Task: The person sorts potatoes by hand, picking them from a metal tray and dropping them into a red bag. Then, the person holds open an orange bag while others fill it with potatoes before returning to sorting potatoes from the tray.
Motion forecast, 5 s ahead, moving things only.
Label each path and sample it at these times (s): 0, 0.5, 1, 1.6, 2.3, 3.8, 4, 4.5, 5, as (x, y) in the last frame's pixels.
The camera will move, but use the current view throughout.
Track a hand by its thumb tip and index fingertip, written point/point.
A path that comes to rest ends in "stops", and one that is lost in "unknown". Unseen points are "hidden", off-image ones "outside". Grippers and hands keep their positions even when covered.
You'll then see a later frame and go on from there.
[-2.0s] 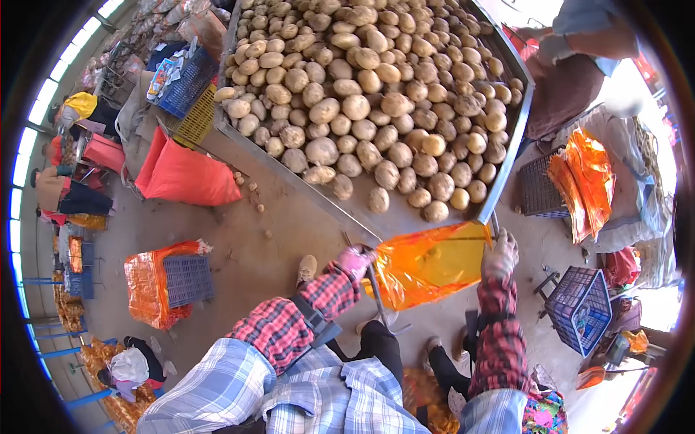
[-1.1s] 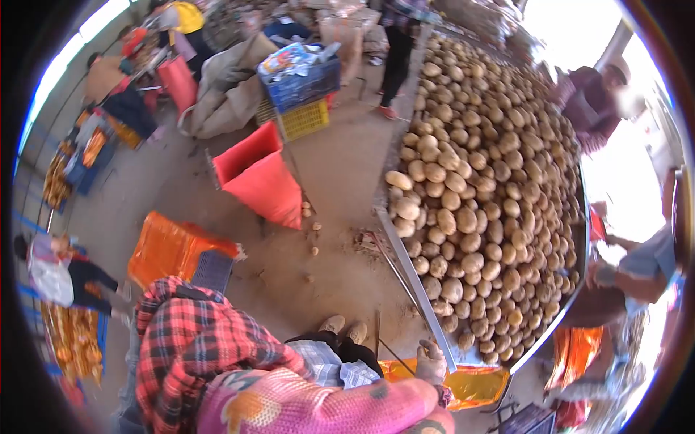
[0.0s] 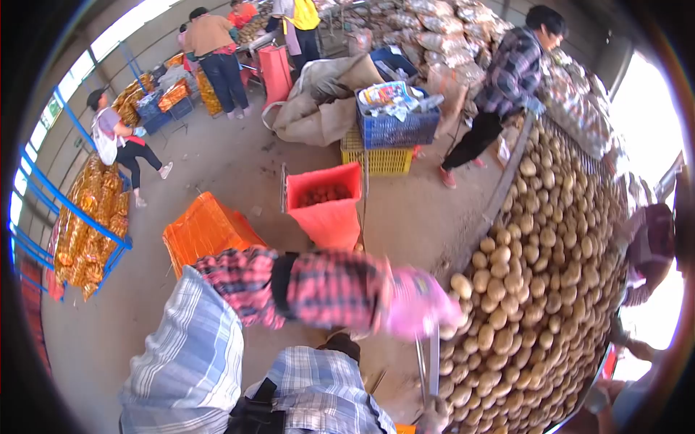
left hand: (435, 331)/(460, 315) (355, 98)/(348, 81) (425, 160)/(435, 144) (437, 365)/(459, 368) (452, 425)/(465, 422) (471, 414)/(487, 410) (472, 416)/(490, 409) (488, 416)/(501, 413) (481, 422)/(492, 426)
right hand: (426, 403)/(434, 395) (448, 370)/(469, 367) (449, 374)/(475, 369) (444, 421)/(465, 422) outside outside outside outside outside

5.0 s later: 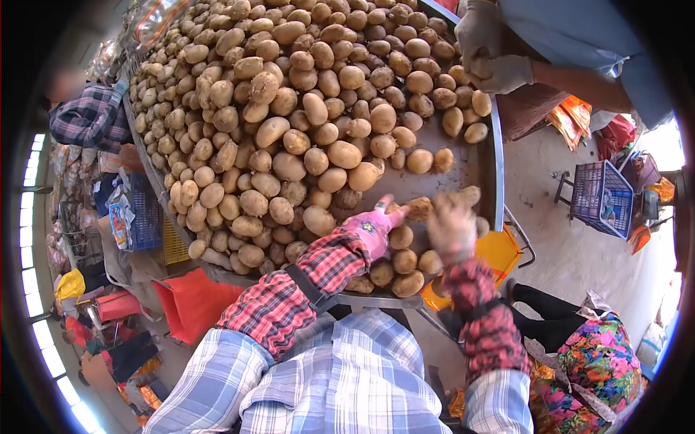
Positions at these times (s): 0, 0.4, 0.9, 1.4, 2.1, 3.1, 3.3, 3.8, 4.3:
handful of potatoes: hidden hidden hidden (336, 271) (334, 274) (332, 275) (276, 301) (193, 335) hidden
rough potato: hidden hidden hidden hidden (445, 244) (413, 249) (365, 258) hidden hidden
left hand: (376, 237)/(403, 211) (342, 217)/(344, 199) (355, 228)/(368, 205) (338, 252)/(352, 248) (335, 258)/(346, 253) (340, 261)/(348, 251) (359, 268)/(368, 251) (179, 324)/(182, 317) (146, 291)/(147, 276)
right hand: (430, 216)/(436, 188) (447, 216)/(447, 205) (424, 216)/(434, 197) (371, 230)/(372, 199) (460, 235)/(441, 232) (415, 265)/(413, 227) (362, 275)/(371, 238) (255, 294)/(255, 282) (243, 292)/(244, 268)

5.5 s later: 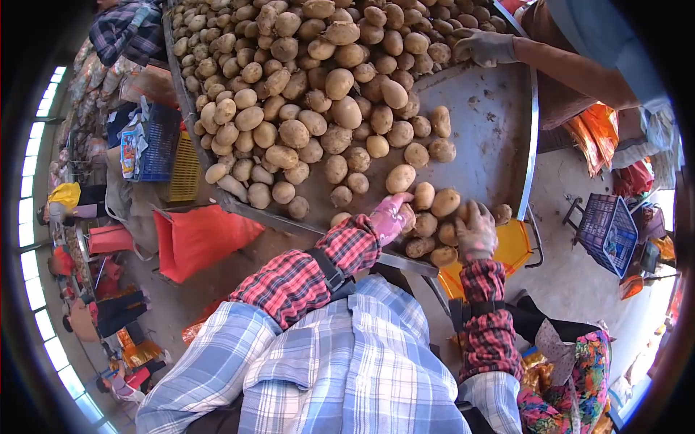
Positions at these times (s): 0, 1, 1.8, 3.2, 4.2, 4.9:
handful of potatoes: hidden hidden (378, 179) (360, 217) hidden hidden
left hand: (408, 215)/(409, 200) (396, 179)/(395, 152) (385, 181)/(377, 156) (362, 213)/(368, 205) (384, 208)/(407, 177) (303, 172)/(303, 144)
right hand: (453, 223)/(467, 202) (423, 173)/(422, 144) (385, 151)/(382, 136) (367, 231)/(369, 205) (455, 195)/(461, 166) (422, 178)/(430, 148)

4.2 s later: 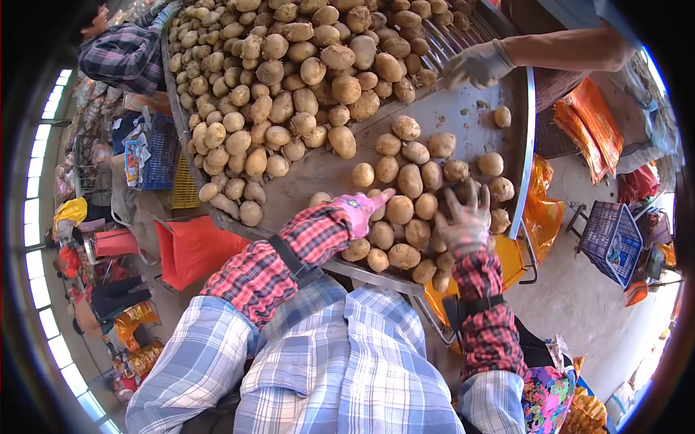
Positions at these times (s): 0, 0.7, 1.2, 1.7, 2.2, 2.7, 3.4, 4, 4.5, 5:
handful of potatoes: hidden hidden hidden hidden (312, 204) (303, 201) (300, 201) (296, 200) (400, 222) (354, 222)
left hand: (368, 230)/(393, 198) (286, 197)/(285, 169) (250, 152)/(243, 111) (275, 166)/(285, 126) (313, 218)/(320, 186) (305, 179)/(320, 187) (356, 233)/(357, 223) (294, 184)/(300, 173) (392, 232)/(404, 201) (352, 195)/(366, 202)
right hand: (442, 216)/(449, 186) (407, 200)/(416, 168) (300, 86)/(305, 50) (366, 170)/(387, 130) (420, 241)/(443, 214) (384, 241)/(393, 216) (391, 266)/(409, 249) (372, 239)/(381, 218) (467, 258)/(488, 243) (401, 271)/(408, 242)

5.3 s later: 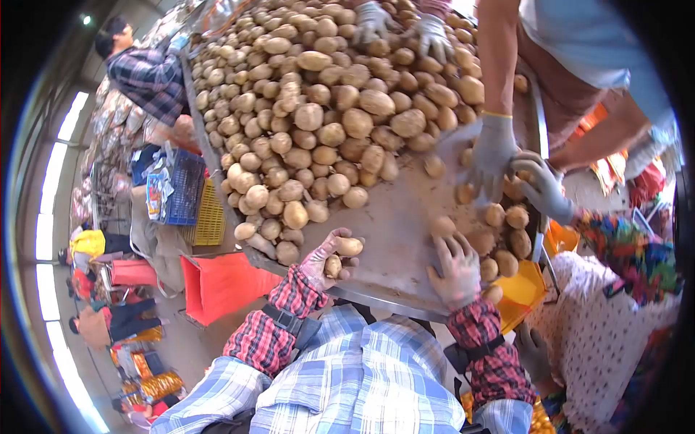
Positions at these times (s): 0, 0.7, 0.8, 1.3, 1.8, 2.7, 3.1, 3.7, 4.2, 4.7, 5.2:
handful of potatoes: (341, 255) (329, 206) (334, 217) hidden hidden (402, 249) (380, 242) (213, 315) hidden hidden hidden
left hand: (338, 238)/(346, 236) (324, 224)/(328, 211) (335, 215)/(342, 201) (370, 253)/(376, 242) (406, 299)/(410, 273) (382, 232)/(414, 238) (358, 232)/(384, 233) (200, 310)/(211, 306) (175, 304)/(190, 306) (263, 328)/(272, 327) (292, 319)/(293, 320)
right hand: (433, 265)/(440, 235) (391, 198)/(398, 162) (407, 226)/(412, 196) (393, 285)/(402, 259) (424, 267)/(426, 244) (441, 221)/(449, 208) (402, 226)/(396, 208) (205, 292)/(212, 291) (231, 300)/(238, 296) (320, 307)/(326, 308) (307, 283)/(309, 276)

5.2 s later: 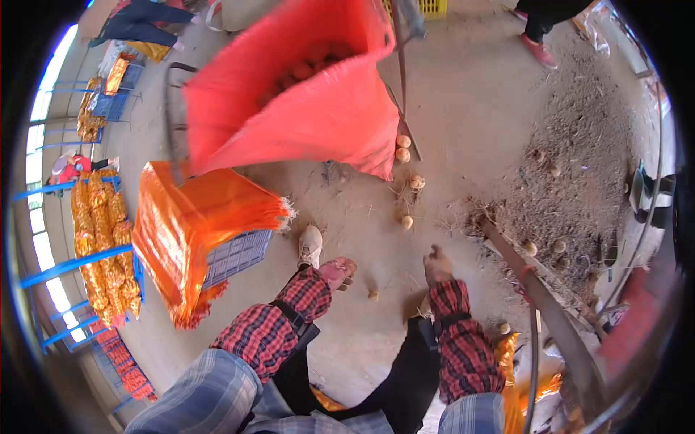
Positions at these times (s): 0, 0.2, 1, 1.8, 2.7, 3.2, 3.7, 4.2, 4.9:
pair of potatoes: (403, 149) (403, 149) hidden (380, 226) outside (147, 87) hidden hidden hidden
handful of small potatoes: hidden hidden hidden (356, 287) (488, 426) outside hidden hidden hidden
left hand: (351, 270)/(352, 272) (362, 239)/(364, 240) (415, 150)/(406, 131) (374, 205)/(386, 219) (456, 404)/(481, 376) (181, 47)/(216, 51) unknown
right hand: (424, 255)/(432, 243) (411, 196)/(412, 181) (405, 234)/(403, 226) (349, 285)/(355, 284) (536, 414)/(501, 383) outside unknown

